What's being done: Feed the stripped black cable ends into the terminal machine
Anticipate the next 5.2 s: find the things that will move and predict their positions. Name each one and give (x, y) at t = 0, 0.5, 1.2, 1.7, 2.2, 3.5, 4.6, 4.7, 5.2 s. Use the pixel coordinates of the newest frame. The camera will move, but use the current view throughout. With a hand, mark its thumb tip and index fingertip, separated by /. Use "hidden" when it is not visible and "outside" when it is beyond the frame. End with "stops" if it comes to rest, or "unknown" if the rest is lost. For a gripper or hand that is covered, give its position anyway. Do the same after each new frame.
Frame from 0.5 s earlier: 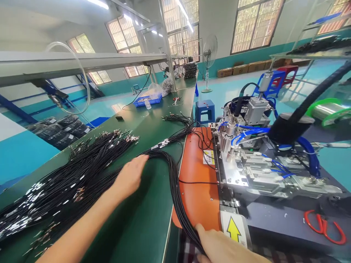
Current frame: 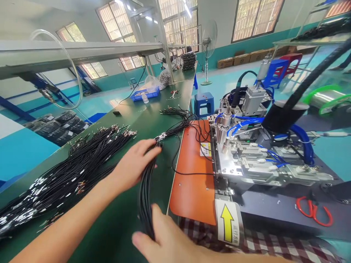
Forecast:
thick bundle of black cables: (148, 172) (161, 162) (162, 158) (155, 161) (164, 157) (162, 152) (162, 152) (162, 152) (164, 156)
left hand: (151, 164)/(158, 157) (152, 201)/(153, 194) (152, 156)/(152, 149) (133, 161)/(130, 158) (134, 163)/(131, 160) (160, 136)/(160, 132) (159, 138)/(157, 135) (159, 139)/(158, 136) (173, 181)/(166, 174)

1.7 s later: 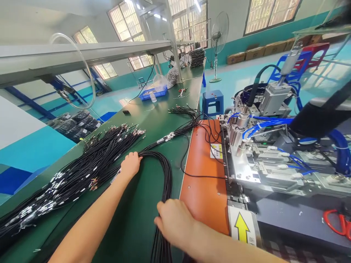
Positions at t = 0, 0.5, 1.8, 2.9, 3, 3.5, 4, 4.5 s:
thick bundle of black cables: (163, 161) (172, 157) (171, 151) (171, 152) (170, 152) (172, 156) (174, 159) (167, 156)
single black cable: hidden hidden hidden hidden hidden hidden (189, 187) (200, 183)
left hand: (142, 159)/(138, 156) (143, 162)/(140, 158) (168, 135)/(168, 131) (167, 137)/(165, 134) (167, 138)/(166, 135) (182, 182)/(175, 175) (179, 182)/(174, 173) (164, 182)/(164, 171)
right hand: (158, 220)/(161, 218) (177, 188)/(175, 188) (175, 189)/(172, 191) (172, 188)/(171, 187) (173, 189)/(171, 185) (182, 204)/(182, 200) (188, 191)/(187, 180) (203, 199)/(197, 185)

